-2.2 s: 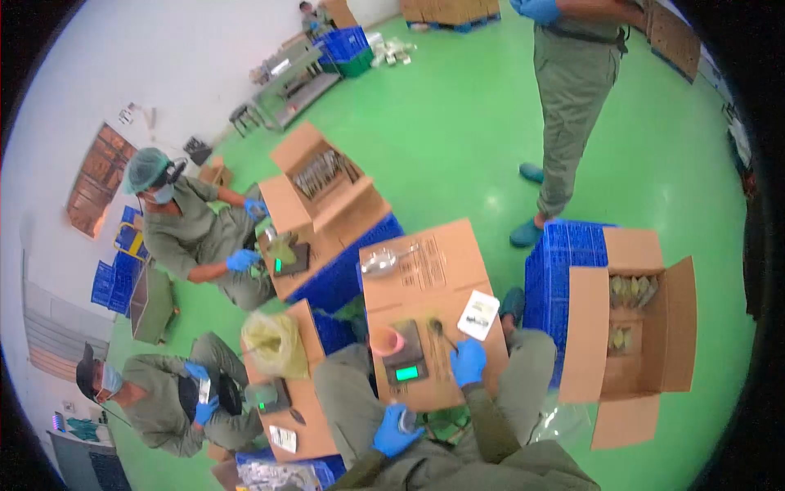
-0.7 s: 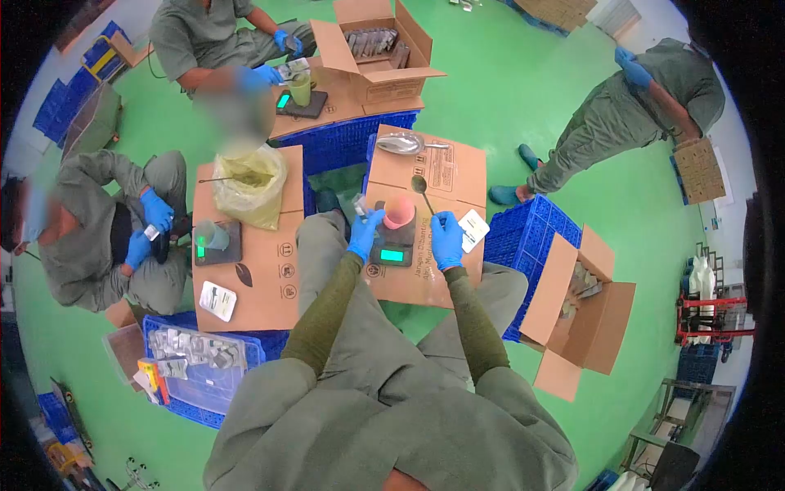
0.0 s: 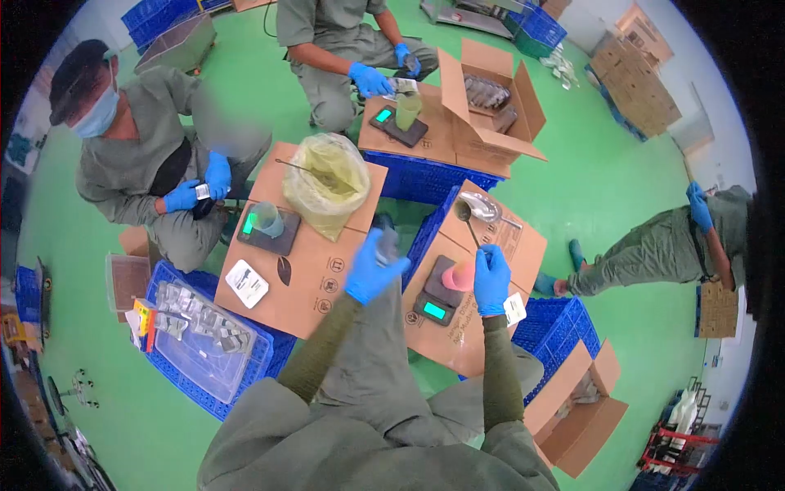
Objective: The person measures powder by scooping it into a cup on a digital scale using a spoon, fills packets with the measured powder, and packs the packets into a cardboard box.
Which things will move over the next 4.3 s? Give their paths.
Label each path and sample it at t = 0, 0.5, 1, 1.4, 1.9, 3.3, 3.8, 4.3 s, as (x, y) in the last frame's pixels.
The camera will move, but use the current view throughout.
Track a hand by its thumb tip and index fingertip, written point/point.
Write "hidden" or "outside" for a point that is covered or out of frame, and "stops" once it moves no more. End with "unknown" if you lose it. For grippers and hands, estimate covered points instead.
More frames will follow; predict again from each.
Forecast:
long metal spoon: (471, 228) (364, 178) (347, 186) (328, 196) (337, 191) (341, 183) (338, 186) (350, 176)
small foil packet: (388, 247) (346, 206) (341, 204) (333, 221) (336, 215) (339, 265) (337, 282) (339, 277)
left hand: (407, 259)/(392, 239) (341, 220)/(329, 205) (338, 216)/(323, 205) (333, 231)/(314, 217) (338, 229)/(319, 208) (360, 281)/(341, 256) (360, 303)/(341, 271) (358, 297)/(343, 267)
right hand: (480, 253)/(480, 252) (385, 186)/(385, 185) (361, 183)/(360, 184) (333, 197)/(336, 198) (344, 192)/(347, 196) (354, 187)/(360, 189) (352, 189)/(357, 191) (367, 181)/(370, 184)

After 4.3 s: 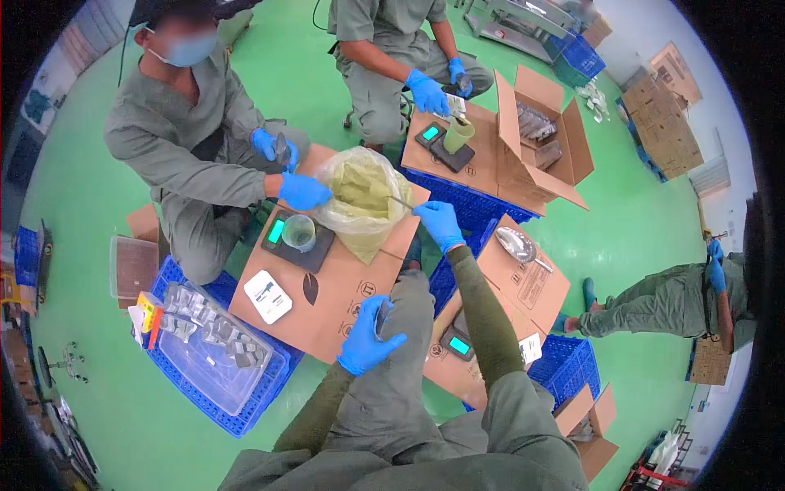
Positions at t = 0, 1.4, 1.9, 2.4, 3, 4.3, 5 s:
long metal spoon: (399, 201) (516, 332) (528, 331) (547, 338) (547, 338) (356, 209) (381, 204)
small foil packet: (384, 315) (472, 352) (479, 344) (509, 357) (507, 360) (453, 365) (452, 362)
left hand: (401, 338)/(389, 306) (479, 376)/(480, 341) (484, 366)/(488, 327) (501, 371)/(508, 339) (501, 373)/(506, 347) (451, 353)/(437, 334) (462, 376)/(456, 348)
right hand: (417, 211)/(418, 213) (524, 346)/(524, 348) (530, 352)/(528, 354) (525, 363)/(525, 356) (523, 364)/(523, 357) (367, 212)/(370, 214) (396, 215)/(396, 217)

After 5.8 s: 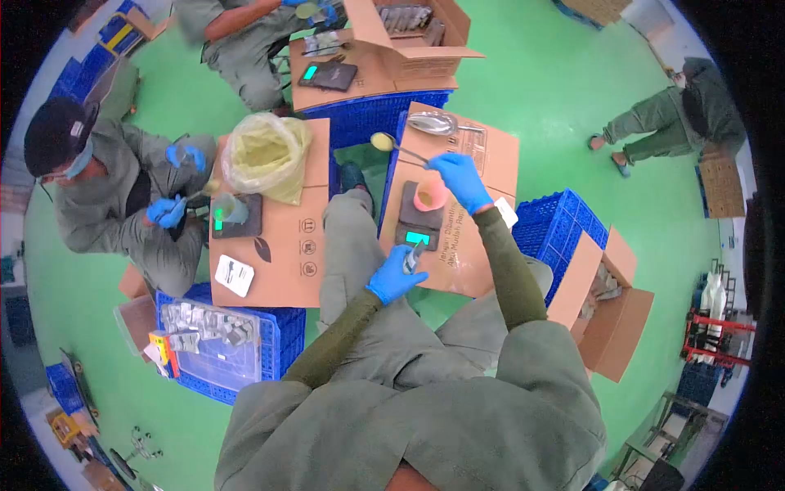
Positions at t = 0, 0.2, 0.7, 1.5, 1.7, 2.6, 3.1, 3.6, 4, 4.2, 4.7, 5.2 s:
long metal spoon: (407, 151) (455, 185) (458, 206) (460, 198) (454, 197) (440, 201) (447, 186) (276, 145) (301, 135) (451, 151) (476, 218) (479, 218)
small foil packet: (413, 258) (415, 263) (408, 263) (414, 282) (416, 279) (414, 276) (420, 278) (421, 275) (420, 276) (415, 276) (416, 297) (434, 279)
left hand: (425, 277)/(410, 253) (427, 281)/(414, 261) (420, 282)/(408, 264) (421, 300)/(413, 280) (423, 298)/(415, 279) (424, 294)/(413, 274) (429, 294)/(416, 278) (431, 291)/(418, 275) (430, 292)/(416, 274) (428, 293)/(419, 274) (429, 313)/(417, 286) (435, 294)/(426, 266)
right hand: (433, 166)/(428, 167) (473, 198)/(469, 200) (471, 220)/(472, 222) (474, 214)/(476, 215) (470, 214)/(473, 216) (451, 204)/(458, 206) (467, 194)/(468, 197) (296, 145)/(302, 147) (322, 143)/(323, 142) (460, 169)/(458, 166) (480, 235)/(480, 237) (453, 284)/(452, 278)

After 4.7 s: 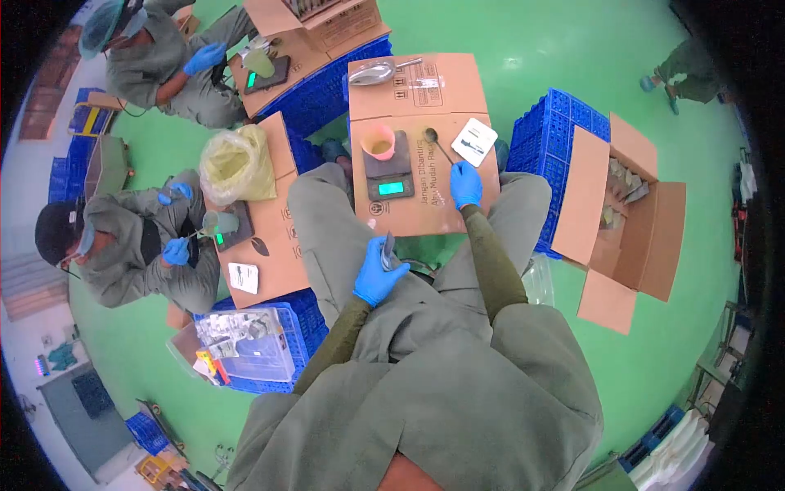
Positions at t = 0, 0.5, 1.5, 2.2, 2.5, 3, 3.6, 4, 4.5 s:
pink plastic cup: (378, 142) (378, 142) (378, 142) (378, 142) (382, 131) (361, 126) (364, 124) (361, 118) (359, 107)
small foil packet: (389, 252) (393, 229) (403, 231) (359, 177) (352, 169) (352, 143) (360, 140) (363, 134) (365, 122)
left hand: (406, 265)/(388, 240) (407, 244)/(388, 217) (417, 245)/(409, 224) (377, 188)/(355, 167) (368, 179)/(345, 157) (372, 156)/(347, 137) (377, 152)/(352, 133) (379, 147)/(352, 127) (384, 133)/(352, 115)
right hand: (453, 167)/(457, 170) (405, 230)/(406, 223) (404, 240)/(402, 231) (412, 163)/(425, 142) (369, 147)/(391, 113) (361, 146)/(363, 108) (369, 137)/(361, 107) (372, 121)/(358, 102) (371, 112)/(347, 93)

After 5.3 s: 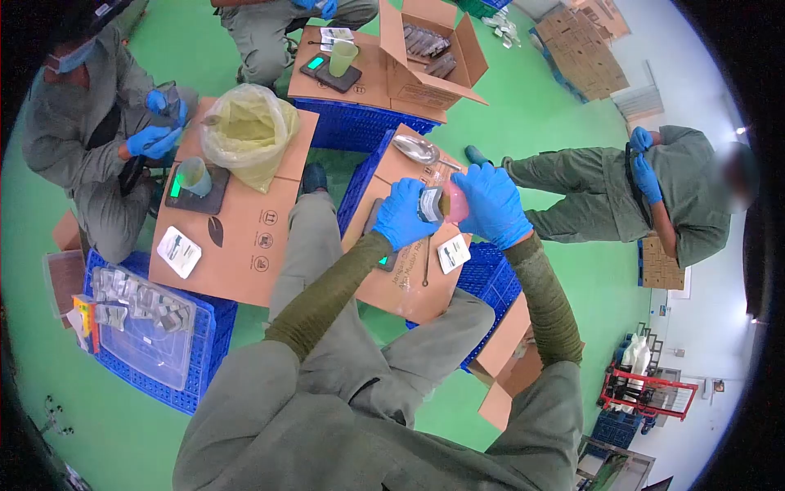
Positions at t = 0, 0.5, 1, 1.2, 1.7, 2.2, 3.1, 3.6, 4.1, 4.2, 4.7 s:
pink plastic cup: (455, 203) (464, 199) (471, 196) (470, 196) (466, 192) (443, 195) (403, 218) stops
small foil packet: (430, 205) (441, 202) (449, 200) (449, 199) (446, 197) (388, 190) (374, 233) (473, 305) (536, 370) (529, 364) (515, 356)
left hand: (438, 224)/(424, 190) (447, 219)/(433, 192) (452, 215)/(439, 187) (450, 214)/(439, 185) (451, 213)/(439, 185) (396, 207)/(382, 179) (385, 244)/(373, 214) (435, 308)/(442, 265) (420, 329)/(432, 283) stops
right hand: (468, 209)/(462, 187) (476, 209)/(469, 185) (483, 198)/(475, 180) (482, 197)/(473, 181) (480, 196)/(470, 178) (432, 210)/(449, 184) (418, 258)/(437, 241) (474, 320)/(473, 318) (535, 369)/(532, 373) (526, 364)/(524, 368) (514, 361)/(512, 361)

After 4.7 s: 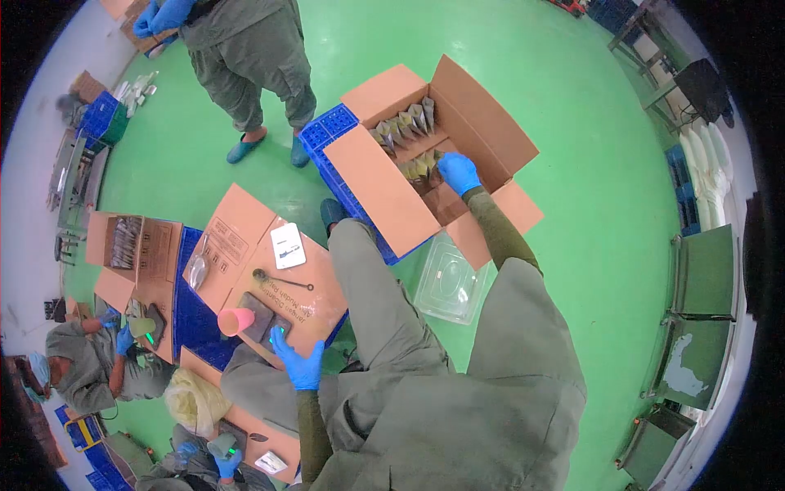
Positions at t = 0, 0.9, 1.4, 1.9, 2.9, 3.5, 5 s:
small foil packet: hidden hidden (283, 244) (282, 247) (304, 362) (294, 359) (299, 365)
left hand: (321, 344)/(278, 328) (317, 343)/(314, 350) (316, 357)/(320, 371) (315, 357)/(319, 366) (295, 350)/(294, 361) (301, 360)/(303, 354) (294, 367)/(295, 360)
right hand: (444, 168)/(445, 169) (380, 203)/(378, 189) (290, 266)/(288, 257) (285, 266)/(292, 254) (296, 352)/(296, 342) (295, 357)/(292, 348) (296, 361)/(292, 352)

